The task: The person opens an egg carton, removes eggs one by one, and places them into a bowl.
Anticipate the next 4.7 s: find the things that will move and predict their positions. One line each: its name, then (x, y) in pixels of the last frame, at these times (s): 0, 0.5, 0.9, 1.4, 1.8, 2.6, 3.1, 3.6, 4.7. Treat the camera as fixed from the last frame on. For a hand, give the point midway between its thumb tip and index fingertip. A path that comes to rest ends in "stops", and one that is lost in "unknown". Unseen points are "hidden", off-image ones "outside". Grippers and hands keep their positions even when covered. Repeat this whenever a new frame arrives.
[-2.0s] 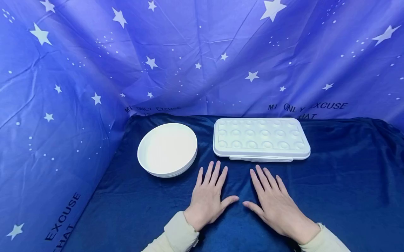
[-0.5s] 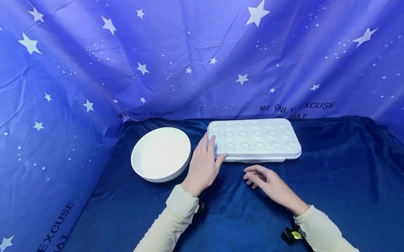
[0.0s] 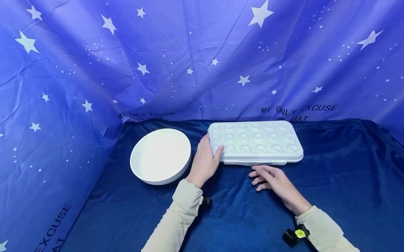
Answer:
white plastic egg carton lid: (255, 139) (255, 139) (255, 139) (255, 138) (255, 138) (255, 138) (255, 138) (256, 135) (256, 122)
right hand: (260, 168) (264, 166) (265, 163) (265, 163) (264, 162) (265, 162) (264, 165) (266, 158) (269, 131)

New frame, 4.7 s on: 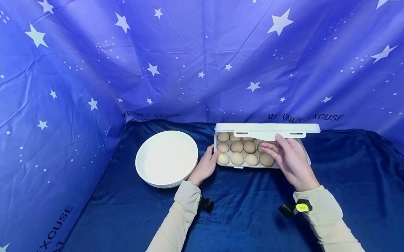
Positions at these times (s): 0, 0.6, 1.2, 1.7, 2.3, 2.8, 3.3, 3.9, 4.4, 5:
white plastic egg carton lid: (267, 129) (265, 116) (261, 110) (259, 108) stops
left hand: (222, 148) (222, 148) (221, 148) (220, 148) (220, 149) (220, 148) (220, 149) (221, 144) (193, 139) (156, 141)
right hand: (281, 139) (280, 117) (274, 99) (270, 91) (271, 90) (260, 117) (239, 141) (231, 148) (224, 154) (225, 158)

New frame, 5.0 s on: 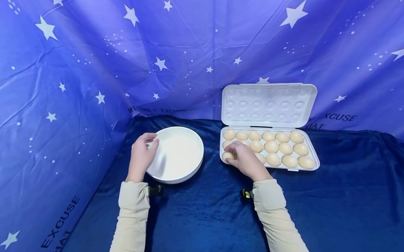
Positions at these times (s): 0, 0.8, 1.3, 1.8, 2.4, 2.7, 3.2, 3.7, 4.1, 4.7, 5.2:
light brown egg: (228, 157) (228, 156) (228, 155) (227, 149) (196, 143) (186, 151) (184, 158) (186, 163) (185, 167) stops
left hand: (162, 137) (150, 150) stops
right hand: (231, 156) (230, 156) (230, 154) (230, 148) (201, 143) (190, 153) (186, 160) (187, 162) (189, 156) (216, 143) (229, 145)

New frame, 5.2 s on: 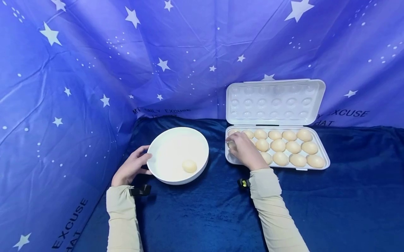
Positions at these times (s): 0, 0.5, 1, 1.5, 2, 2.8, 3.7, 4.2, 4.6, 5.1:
light brown egg: (232, 145) (233, 144) (226, 139) (210, 142) (198, 150) (195, 158) (194, 165) stops
right hand: (234, 145) (237, 145) (228, 139) (210, 142) (199, 150) (196, 159) (195, 158) (201, 144) (215, 134) (231, 131)

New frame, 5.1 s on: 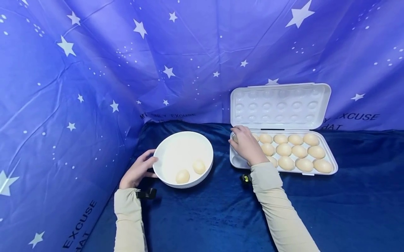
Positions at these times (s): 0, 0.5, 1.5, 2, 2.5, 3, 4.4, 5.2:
light brown egg: (235, 138) (237, 138) (241, 138) (241, 135) (236, 132) (220, 134) (202, 156) (201, 164)
right hand: (236, 135) (240, 136) (246, 138) (246, 134) (241, 130) (224, 132) (205, 158) (205, 164)

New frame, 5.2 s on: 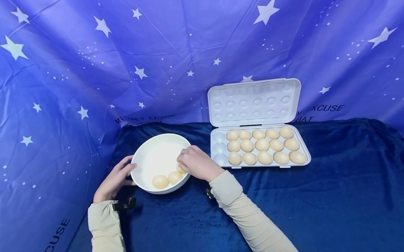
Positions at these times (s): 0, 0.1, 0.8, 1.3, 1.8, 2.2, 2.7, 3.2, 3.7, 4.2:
light brown egg: (234, 146) (234, 146) (234, 146) (234, 146) (234, 146) (232, 147) (232, 145) (223, 139) (199, 144) (180, 161)
right hand: (184, 165) (183, 164) (196, 151) (218, 146) (231, 144) (235, 144) (234, 142) (224, 137) (200, 143) (182, 161)

